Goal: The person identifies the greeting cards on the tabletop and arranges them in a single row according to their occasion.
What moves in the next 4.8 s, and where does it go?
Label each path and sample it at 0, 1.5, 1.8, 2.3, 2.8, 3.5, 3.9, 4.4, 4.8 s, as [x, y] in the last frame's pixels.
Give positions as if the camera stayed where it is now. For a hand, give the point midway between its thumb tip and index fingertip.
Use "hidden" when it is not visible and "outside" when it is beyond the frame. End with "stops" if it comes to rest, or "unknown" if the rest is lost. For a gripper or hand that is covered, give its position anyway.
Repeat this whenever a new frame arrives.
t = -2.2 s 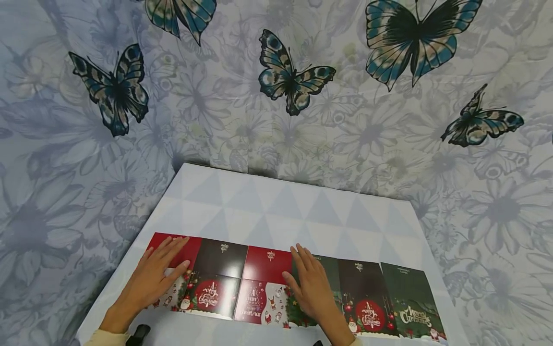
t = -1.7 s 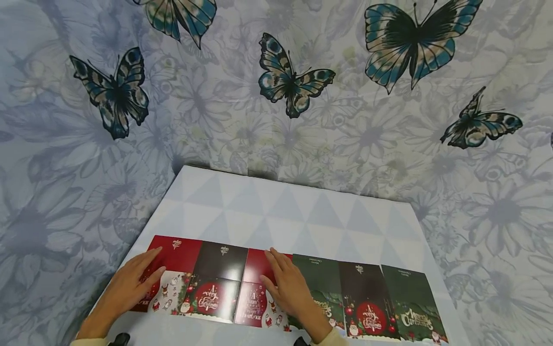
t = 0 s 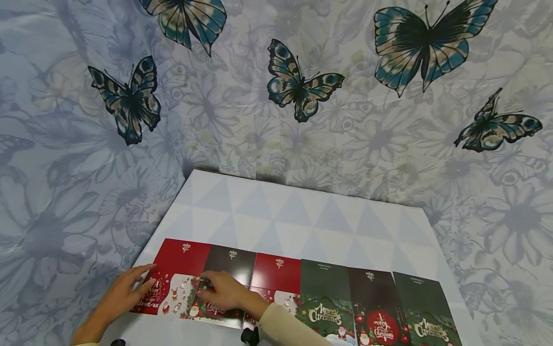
red Christmas card: [175, 274] [174, 268] [179, 260] [191, 243] [201, 226] [213, 211] [218, 208] [219, 204] [218, 201]
left hand: [154, 276] [148, 269] [152, 266] [167, 248] [175, 232] [186, 221] [191, 216] stops
right hand: [196, 287] [195, 276] [201, 270] [215, 254] [221, 239] [231, 226] [233, 223] stops

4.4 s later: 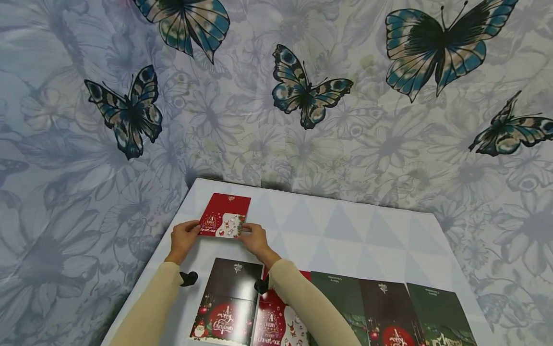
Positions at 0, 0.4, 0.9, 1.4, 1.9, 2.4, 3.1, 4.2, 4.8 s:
left hand: [196, 225] [196, 225] [194, 224] [193, 223] [192, 223] [199, 224] [239, 244] [263, 284] [267, 296]
right hand: [238, 232] [238, 231] [238, 230] [240, 229] [241, 231] [245, 232] [264, 245] [297, 279] [307, 290]

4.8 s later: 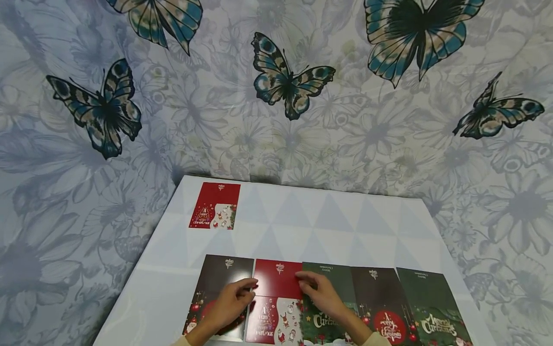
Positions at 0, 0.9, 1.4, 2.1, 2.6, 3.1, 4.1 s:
red Christmas card: [276, 298] [277, 297] [278, 298] [278, 298] [278, 296] [276, 294] [269, 278]
left hand: [257, 290] [255, 291] [254, 292] [254, 293] [252, 289] [252, 289] [246, 271]

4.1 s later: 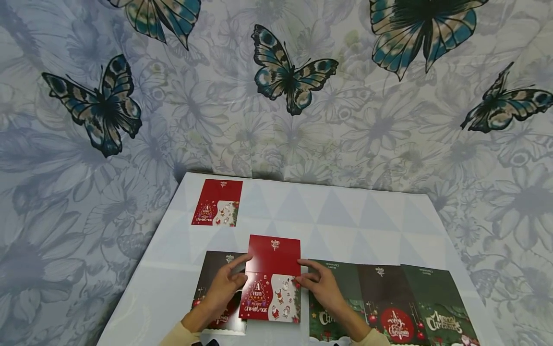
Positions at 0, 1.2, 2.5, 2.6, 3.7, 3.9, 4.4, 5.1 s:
red Christmas card: [272, 275] [262, 242] [262, 218] [261, 216] [258, 207] stops
left hand: [249, 269] [238, 235] [238, 234] [238, 232] [237, 224] stops
right hand: [297, 271] [288, 246] [284, 219] [283, 217] [280, 213] stops

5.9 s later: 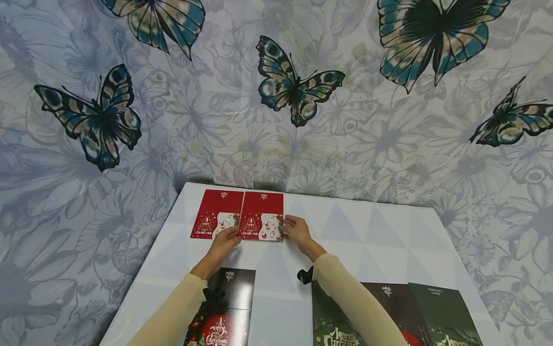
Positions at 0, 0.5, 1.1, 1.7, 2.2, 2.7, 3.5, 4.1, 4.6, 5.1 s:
left hand: [236, 235] [236, 236] [226, 241] [209, 262] [195, 281] [191, 295] [194, 301] [197, 299] stops
right hand: [283, 223] [283, 223] [280, 231] [272, 251] [270, 272] [268, 285] [261, 300] [259, 301] stops

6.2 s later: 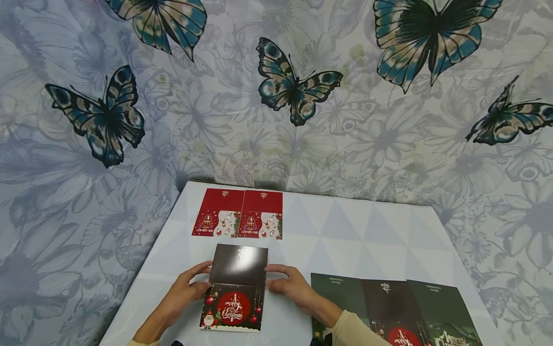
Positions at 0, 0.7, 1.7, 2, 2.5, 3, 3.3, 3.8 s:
dark brown Christmas card: [236, 284] [254, 259] [283, 232] [290, 225] [299, 221] [302, 218] stops
left hand: [210, 275] [229, 256] [258, 233] [265, 231] [279, 228] [284, 223] [286, 223] [287, 221]
right hand: [265, 280] [282, 255] [306, 236] [312, 230] [322, 225] [323, 221] stops

